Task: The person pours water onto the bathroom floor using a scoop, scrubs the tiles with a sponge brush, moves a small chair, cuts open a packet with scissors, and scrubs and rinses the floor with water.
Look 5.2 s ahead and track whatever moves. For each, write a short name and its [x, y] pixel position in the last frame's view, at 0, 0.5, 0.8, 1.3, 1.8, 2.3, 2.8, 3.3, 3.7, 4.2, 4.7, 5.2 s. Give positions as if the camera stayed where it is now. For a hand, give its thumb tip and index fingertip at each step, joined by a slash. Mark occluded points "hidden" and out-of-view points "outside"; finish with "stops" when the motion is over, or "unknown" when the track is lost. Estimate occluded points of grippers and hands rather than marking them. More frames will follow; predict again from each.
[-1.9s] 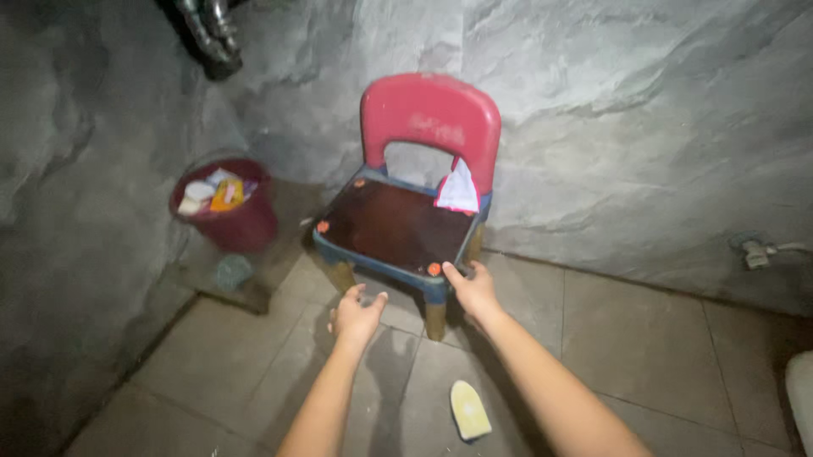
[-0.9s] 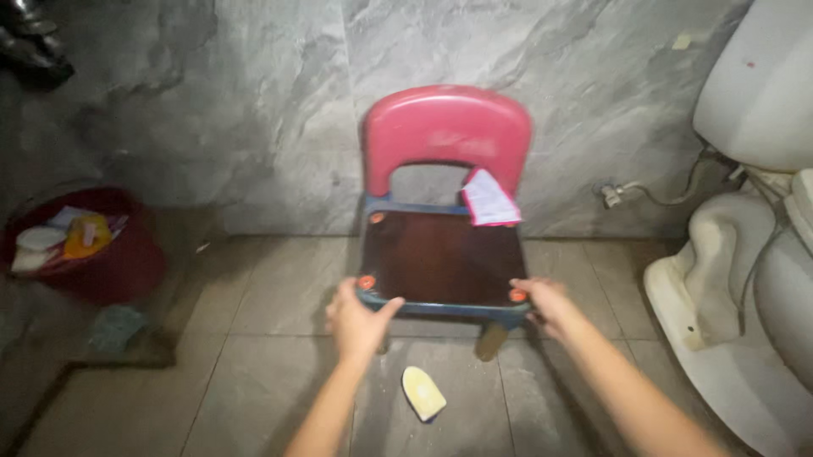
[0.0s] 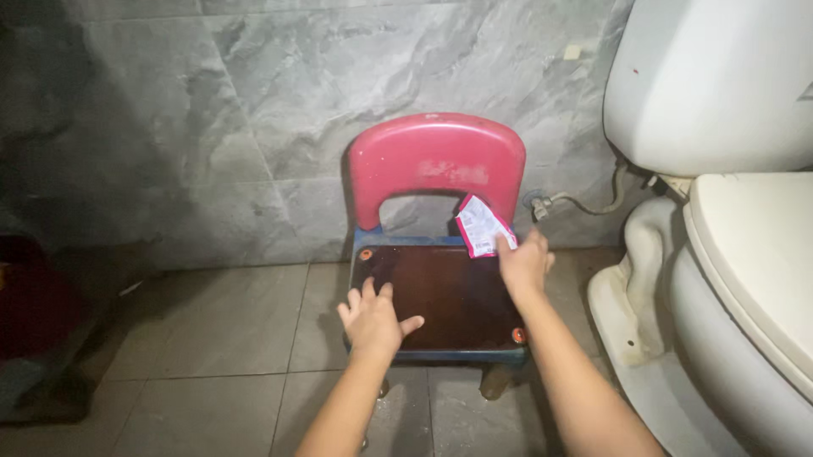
white packet with pink edges: [484, 227] [479, 244] [457, 245] [272, 314] [174, 321] [178, 308] [199, 348] [229, 328] [205, 288] [245, 274] [345, 225] [379, 228]
left hand: [421, 326]/[387, 287] [422, 328]/[387, 285] [405, 326]/[372, 294] [198, 395]/[186, 380] [150, 446]/[139, 432] [136, 455]/[128, 440] [189, 370]/[189, 360] [208, 372]/[200, 362] [164, 414]/[147, 394] [203, 352]/[195, 336] [336, 255]/[335, 250] [365, 250]/[356, 241]
right hand: [501, 238]/[536, 228] [475, 275]/[504, 255] [450, 272]/[467, 259] [278, 347]/[292, 317] [190, 348]/[202, 331] [191, 340]/[204, 322] [191, 390]/[199, 373] [234, 360]/[243, 343] [218, 314]/[228, 300] [246, 302]/[242, 296] [359, 263]/[362, 263] [404, 246]/[406, 244]

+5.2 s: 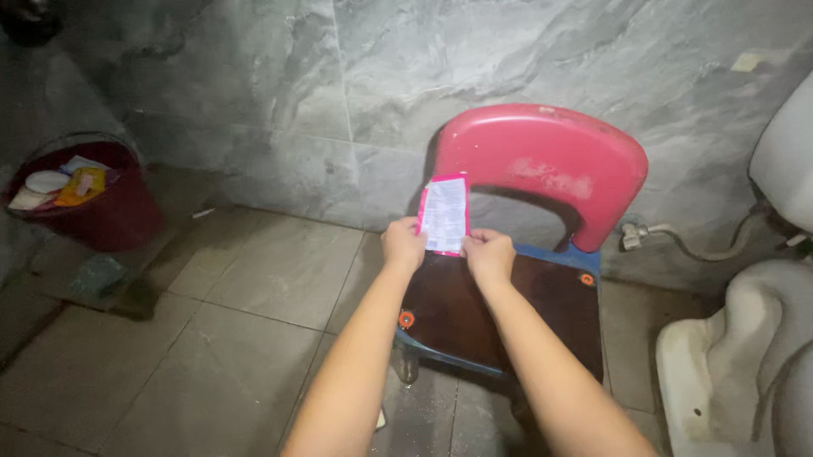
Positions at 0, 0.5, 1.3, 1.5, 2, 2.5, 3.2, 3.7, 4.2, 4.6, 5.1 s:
pale yellow scrub brush: [380, 418] [380, 418] [363, 376] [346, 319] [292, 287] [306, 296] [315, 235] [264, 221] [314, 244] [243, 259] [421, 254]
left hand: [423, 233]/[416, 221] [359, 269]/[351, 248] [292, 329]/[292, 315] [268, 310]/[277, 300] [206, 323]/[208, 304] [192, 335]/[191, 312] [182, 348]/[157, 325] [180, 350]/[161, 330] [182, 354]/[165, 336] [189, 343]/[170, 329] [244, 312]/[229, 283]
right hand: [466, 240]/[468, 237] [383, 271]/[381, 263] [339, 408]/[371, 376] [330, 336]/[355, 314] [270, 295]/[289, 273] [282, 315]/[295, 291] [291, 253]/[303, 241] [251, 234]/[255, 222] [299, 258]/[311, 250] [236, 265]/[255, 262] [393, 255]/[410, 253]

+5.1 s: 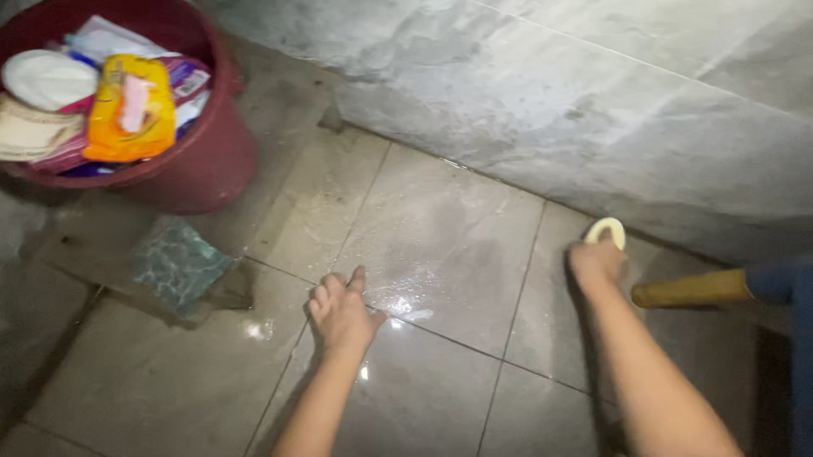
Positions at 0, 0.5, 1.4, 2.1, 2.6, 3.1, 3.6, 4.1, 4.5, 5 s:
pale yellow scrub brush: [605, 239] [549, 229] [434, 214] [357, 236] [200, 368] [127, 336] [60, 421] [200, 331] [276, 348] [377, 281]
left hand: [385, 317]/[358, 267] [424, 318]/[401, 263] [314, 348]/[301, 315] outside/[165, 454] outside outside outside outside outside outside/[161, 444]
right hand: [574, 239]/[594, 237] [531, 241]/[538, 238] [422, 241]/[429, 218] [346, 271]/[352, 245] [220, 390]/[223, 376] [132, 367]/[146, 351] [59, 427]/[99, 408] [199, 377]/[203, 347] [276, 388]/[265, 346] [377, 311]/[382, 284]

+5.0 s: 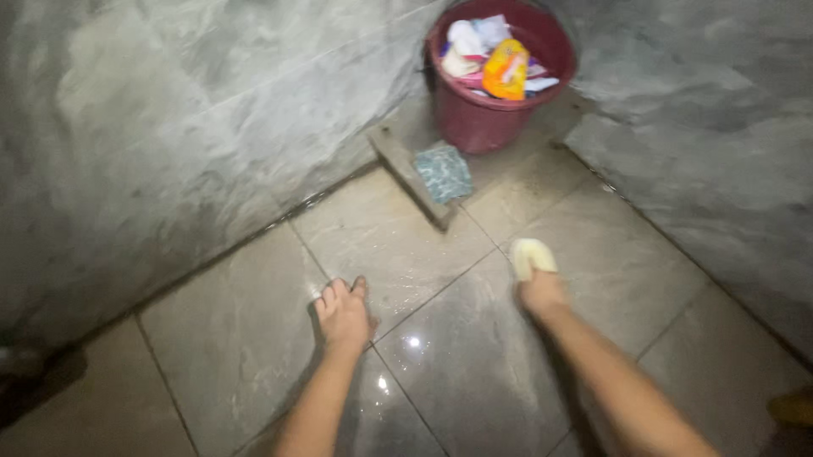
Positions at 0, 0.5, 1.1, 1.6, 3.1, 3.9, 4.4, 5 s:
pale yellow scrub brush: [532, 261] [474, 282] [614, 437] outside outside outside outside outside
left hand: [377, 322]/[361, 278] [436, 285]/[447, 256] [498, 375]/[515, 336] outside outside outside outside outside
right hand: [523, 283]/[532, 267] [471, 307]/[480, 289] [587, 432]/[615, 440] outside outside outside outside outside

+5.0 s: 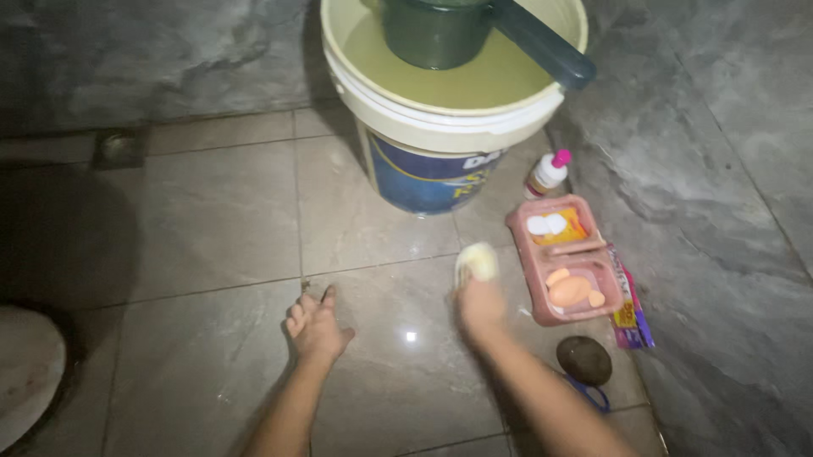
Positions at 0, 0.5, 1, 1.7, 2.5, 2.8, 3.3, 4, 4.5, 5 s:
pale yellow scrub brush: [476, 267] [493, 296] [466, 305] stops
pink soap dish with soaps: [565, 259] [565, 259] [568, 260] [558, 241] outside outside outside outside stops
pink and purple sachet strip: [630, 308] [630, 308] [630, 308] [630, 308] [630, 308] [630, 308] [630, 308] [630, 308] [630, 308] [591, 253]
left hand: [352, 337]/[329, 288] [365, 321]/[354, 272] [469, 278]/[467, 231] [472, 263]/[473, 224] [531, 376]/[561, 333] outside/[605, 425] outside [523, 280]/[535, 261] [535, 255]/[527, 230] [535, 269]/[527, 240]
right hand: [454, 287]/[464, 280] [474, 317]/[487, 289] [562, 267]/[556, 273] [553, 242]/[551, 247] outside outside outside [582, 374]/[590, 362] [574, 325]/[584, 316] [584, 307]/[588, 298]

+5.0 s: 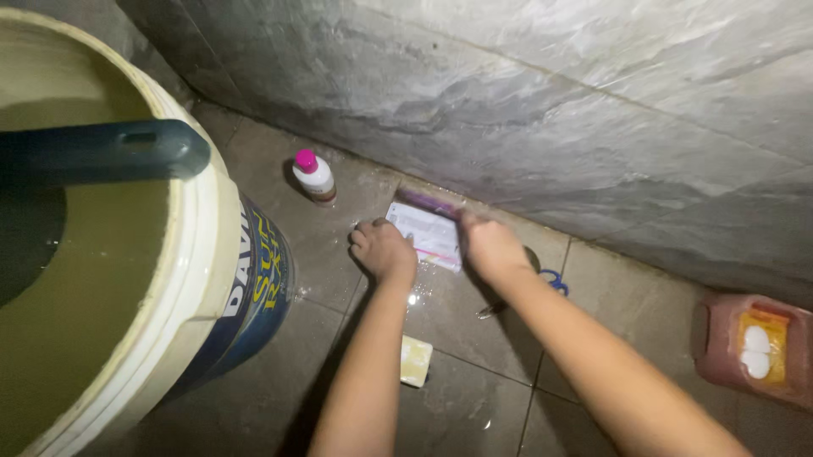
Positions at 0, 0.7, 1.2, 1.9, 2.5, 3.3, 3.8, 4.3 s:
pink soap dish with soaps: [769, 349] [769, 349] [769, 349] [769, 349] [769, 349] [757, 354] [786, 350] outside
pink and purple sachet strip: [434, 206] [444, 228] [558, 248] [523, 240] [555, 253] [772, 288] outside [805, 303]
white printed sachet strip: [426, 236] [429, 233] [528, 260] hidden hidden hidden hidden hidden
left hand: [410, 239]/[376, 226] [423, 218]/[424, 220] [512, 236]/[519, 244] [466, 237]/[471, 222] [517, 246]/[529, 226] [679, 270]/[672, 268] [717, 291]/[718, 267] [520, 313]/[512, 282]
right hand: [473, 230]/[466, 217] [482, 247]/[476, 235] [572, 277]/[577, 262] [544, 261]/[555, 229] [587, 265]/[585, 256] [798, 369]/[795, 367] [798, 353]/[805, 357] [598, 325]/[592, 299]

